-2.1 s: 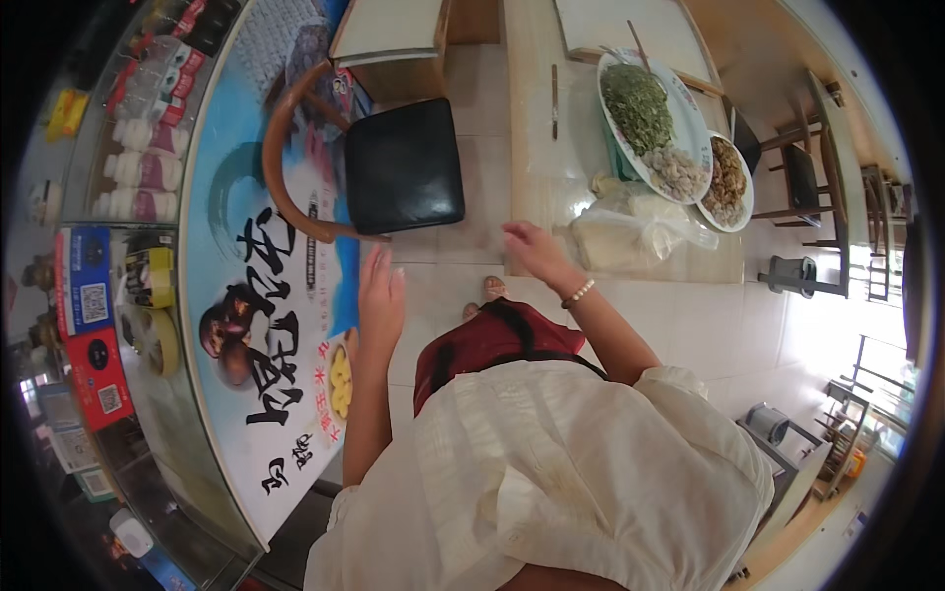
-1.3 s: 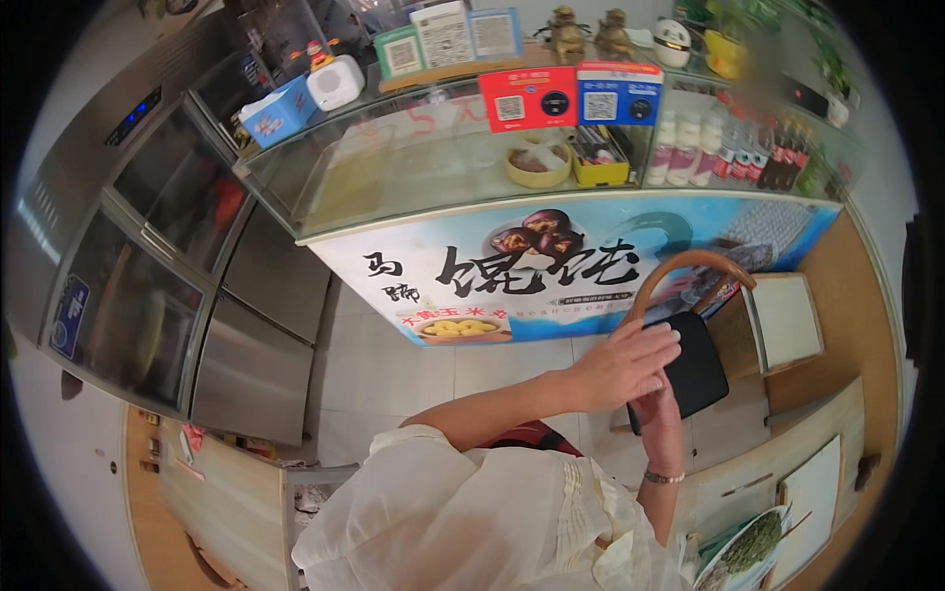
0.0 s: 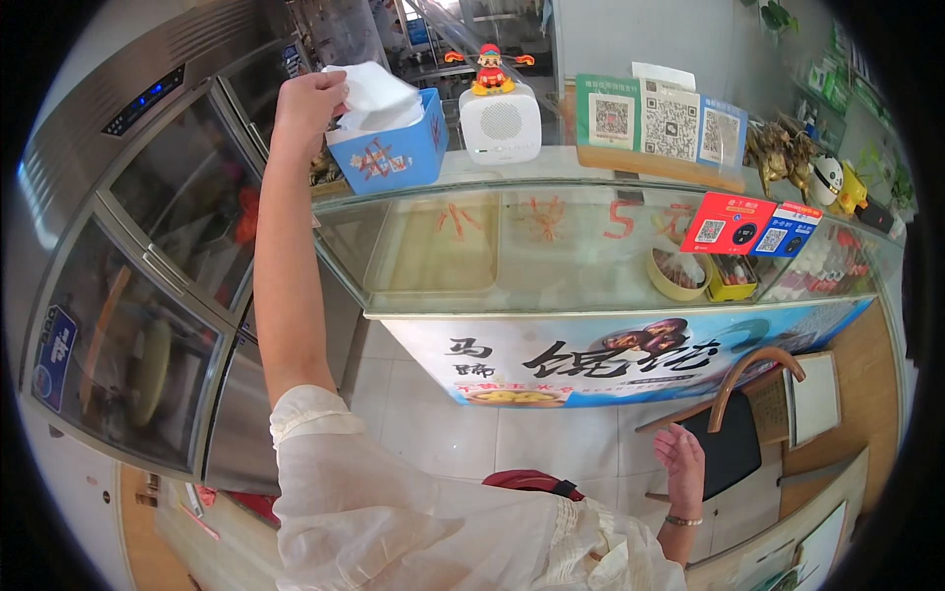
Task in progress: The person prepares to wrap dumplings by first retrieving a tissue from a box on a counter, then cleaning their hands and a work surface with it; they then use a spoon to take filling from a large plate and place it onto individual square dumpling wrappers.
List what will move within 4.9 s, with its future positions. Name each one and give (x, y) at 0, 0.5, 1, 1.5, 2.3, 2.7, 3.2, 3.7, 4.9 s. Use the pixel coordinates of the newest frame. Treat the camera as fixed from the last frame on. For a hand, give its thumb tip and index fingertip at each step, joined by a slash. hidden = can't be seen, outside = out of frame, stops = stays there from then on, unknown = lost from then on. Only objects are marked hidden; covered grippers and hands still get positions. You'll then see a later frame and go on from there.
white paper tissue: (372, 93) (382, 112) (350, 98) (317, 35) (373, 90) (351, 45) (712, 365) (748, 545) hidden
left hand: (346, 83)/(348, 77) (360, 89)/(354, 98) (313, 87)/(315, 88) (272, 32)/(279, 29) (374, 87)/(374, 87) (329, 22)/(337, 18) (704, 328)/(714, 325) (750, 524)/(756, 526) unknown
right hand: (685, 434)/(672, 427) (677, 427)/(664, 420) (674, 429)/(664, 421) (669, 420)/(660, 411) (652, 420)/(642, 410) (662, 415)/(652, 405) (724, 413)/(725, 374) (753, 555)/(760, 539) unknown

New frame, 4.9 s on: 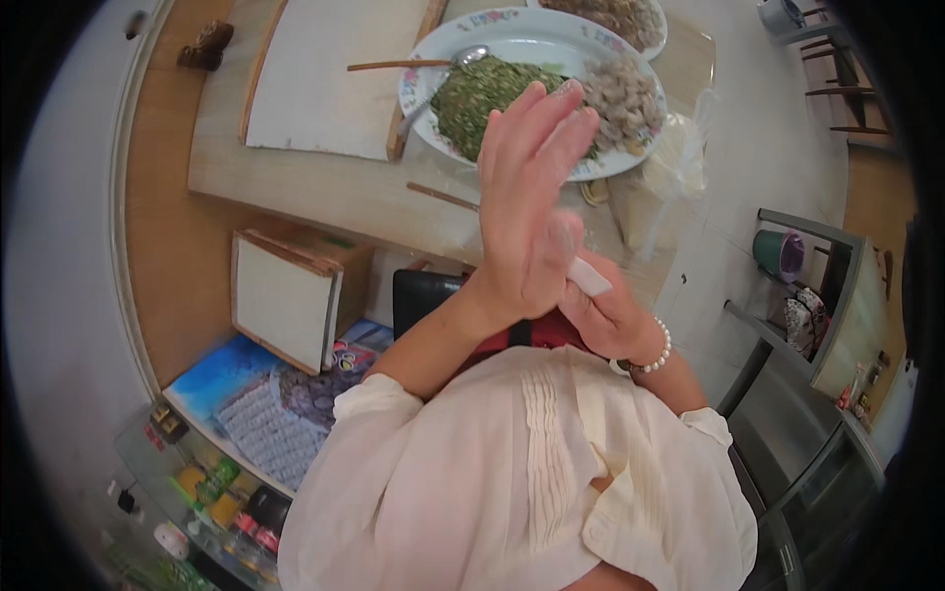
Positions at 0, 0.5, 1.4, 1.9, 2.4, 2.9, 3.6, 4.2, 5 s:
white paper tissue: (588, 276) (639, 215) (515, 495) (675, 570) (539, 391) (437, 257) (511, 166) (548, 218) (632, 264)
dark wooden spreader stick: (446, 197) (446, 197) (490, 183) (422, 169) (342, 157) (314, 187) (372, 175) (442, 180) (481, 193)
left hand: (571, 219)/(589, 119) (609, 376)/(692, 281) (445, 172)/(452, 165) (437, 191)/(437, 192) (346, 185)/(344, 178) (322, 203)/(319, 198) (367, 195)/(367, 189) (429, 198)/(431, 190) (466, 209)/(469, 200)
right hand: (570, 290)/(535, 225) (587, 269)/(584, 208) (514, 460)/(547, 463) (686, 441)/(726, 453) (448, 255)/(446, 234) (441, 228)/(452, 195) (489, 189)/(517, 160) (545, 232)/(546, 205) (618, 252)/(656, 257)

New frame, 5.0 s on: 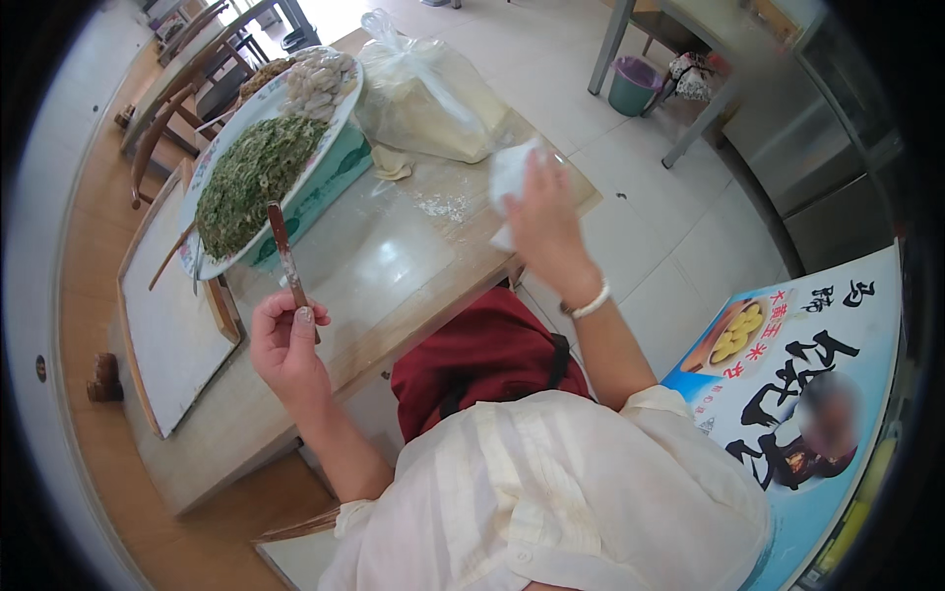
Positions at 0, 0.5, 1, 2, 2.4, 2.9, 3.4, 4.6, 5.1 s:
white paper tissue: (511, 177) (437, 180) (438, 251) (455, 176) (496, 174) stops
dark wooden spreader stick: (292, 273) (297, 281) (283, 301) (267, 233) (352, 192) (406, 79) (404, 86) (340, 226) (297, 354)
large oval plate of filling: (273, 163) (273, 163) (273, 163) (273, 163) (273, 163) (273, 163) (269, 164) (263, 184) (263, 184)
wood-framed white tray: (174, 303) (174, 303) (174, 303) (174, 303) (174, 303) (174, 303) (174, 303) (163, 365) (206, 406)
left hand: (304, 307)/(297, 295) (303, 322)/(296, 313) (289, 343)/(281, 336) (260, 293)/(253, 281) (342, 268)/(333, 256) (175, 268)/(179, 275) (192, 247)/(203, 246) (223, 410)/(218, 413) (371, 519)/(376, 512)
right hand: (496, 194)/(526, 154) (433, 219)/(447, 181) (470, 287)/(424, 277) (476, 203)/(455, 193) (350, 230)/(335, 237) (388, 89)/(390, 111) (382, 106)/(384, 119) (330, 268)/(331, 286) (308, 383)/(314, 395)

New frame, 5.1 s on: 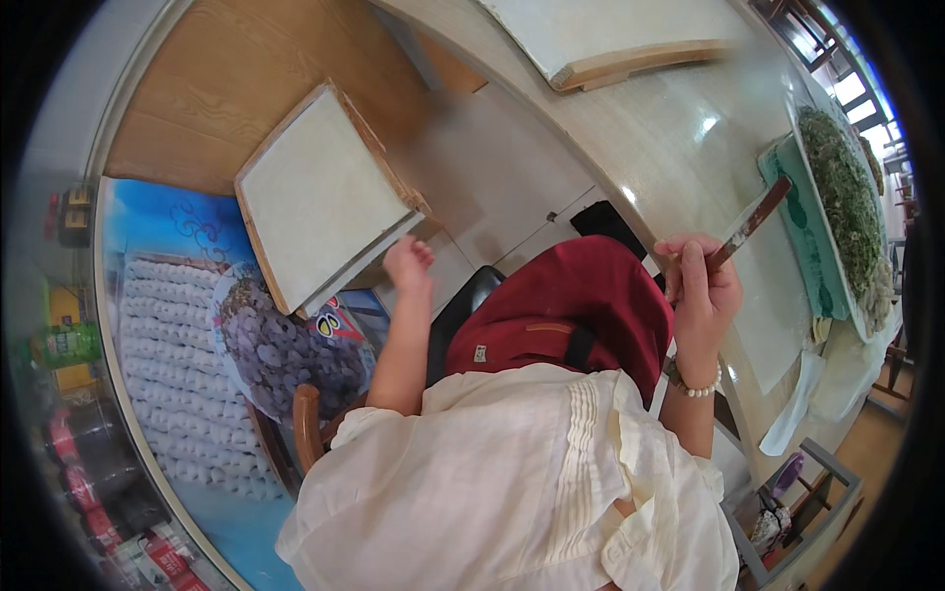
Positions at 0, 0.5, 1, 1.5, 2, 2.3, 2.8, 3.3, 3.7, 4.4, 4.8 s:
dark wooden spreader stick: (731, 245) (762, 250) (767, 259) (734, 202) (662, 39) (675, 46) (483, 88) (332, 165) (393, 177) (535, 217) (560, 238)
wood-framed white tray: (613, 33) (613, 33) (613, 33) (613, 33) outside outside (354, 131) (318, 203) (273, 279) (321, 160) (321, 160)
wood-framed cream tray: (325, 197) (308, 198) (286, 199) (291, 190) (272, 161) (249, 135) (143, 178) (187, 86) outside outside outside
left hand: (404, 231)/(414, 236) (324, 250)/(325, 245) (288, 272)/(293, 260) (290, 232)/(290, 223) (267, 251)/(266, 235) (236, 282)/(228, 252) (147, 327)/(131, 325) (169, 298)/(150, 293) (261, 174)/(269, 144) (613, 18)/(615, 19) (610, 25)/(598, 35)
right hand: (691, 244)/(671, 245) (721, 255)/(705, 248) (720, 264)/(704, 258) (692, 213)/(674, 196) (610, 44)/(639, 64) (618, 63)/(659, 76) (465, 159)/(488, 106) (342, 196)/(346, 175) (438, 199)/(442, 211) (534, 254)/(534, 244) (562, 283)/(563, 265)

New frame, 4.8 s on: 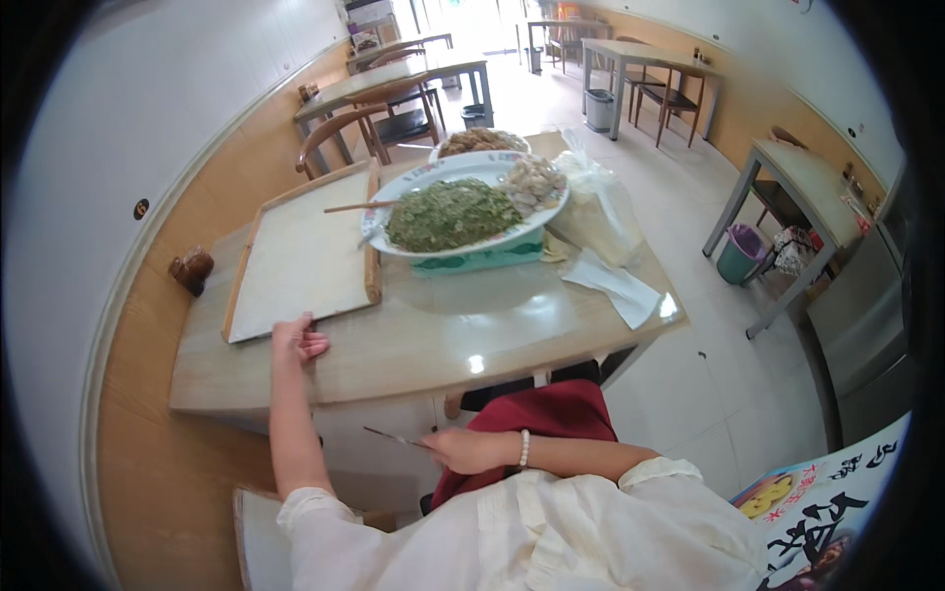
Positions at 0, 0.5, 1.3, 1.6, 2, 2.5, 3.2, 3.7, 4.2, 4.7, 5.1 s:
dark wooden spreader stick: (405, 440) (524, 343) (533, 309) (537, 307) (542, 275) (567, 285) (579, 310) (580, 289) (581, 291) (585, 290) (592, 293)
light wooden spreader stick: (362, 205) (367, 203) (371, 207) (370, 212) (380, 210) stops
metal spoon: (376, 229) (376, 229) (376, 229) (376, 229) (373, 227) (370, 224) (575, 248) (590, 253) (588, 250) (607, 284) (603, 267)
left hand: (307, 308)/(309, 319) (344, 212)/(343, 201) (356, 213)/(364, 208) (357, 212)/(364, 203) (420, 222)/(422, 217) (360, 227)/(362, 220) (537, 272)/(534, 276) (559, 280)/(557, 282) (560, 270)/(555, 271) (571, 288)/(564, 288) (569, 280)/(565, 281)
right hand: (434, 456)/(426, 448) (538, 372)/(511, 353) (552, 333)/(526, 318) (553, 332)/(528, 315) (562, 302)/(533, 300) (578, 306)/(552, 303) (587, 321)/(564, 317) (588, 302)/(567, 303) (590, 305)/(572, 295) (588, 314)/(581, 301) (594, 312)/(586, 301)

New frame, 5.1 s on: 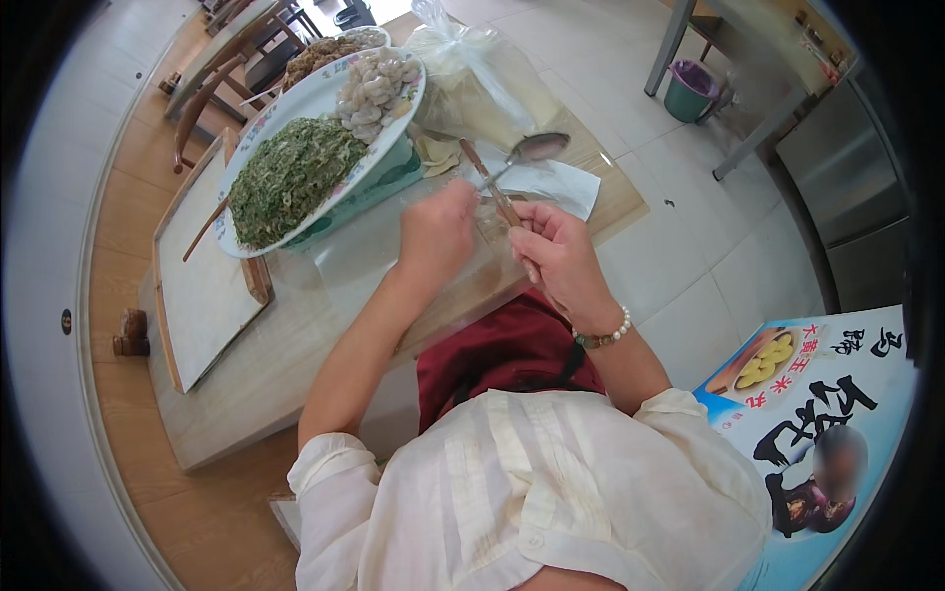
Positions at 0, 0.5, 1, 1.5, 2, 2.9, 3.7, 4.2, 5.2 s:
dark wooden spreader stick: (503, 205) (505, 201) (494, 203) (501, 200) (501, 183) (468, 144) (415, 130) stops
metal spoon: (515, 158) (507, 140) (496, 139) (409, 116) (207, 180) (221, 157) (263, 164) hidden hidden
left hand: (471, 193)/(466, 195) (469, 183)/(469, 192) (464, 185)/(458, 194) (357, 206)/(356, 205) (200, 235)/(202, 223) (198, 205)/(199, 200) (229, 233)/(236, 198) (218, 187)/(227, 163) (195, 255)/(203, 237)
right hand: (512, 233)/(498, 216) (516, 228)/(500, 213) (509, 235)/(492, 226) (513, 227)/(496, 216) (513, 211)/(494, 200) (441, 163)/(438, 159) (396, 139)/(398, 154) stops

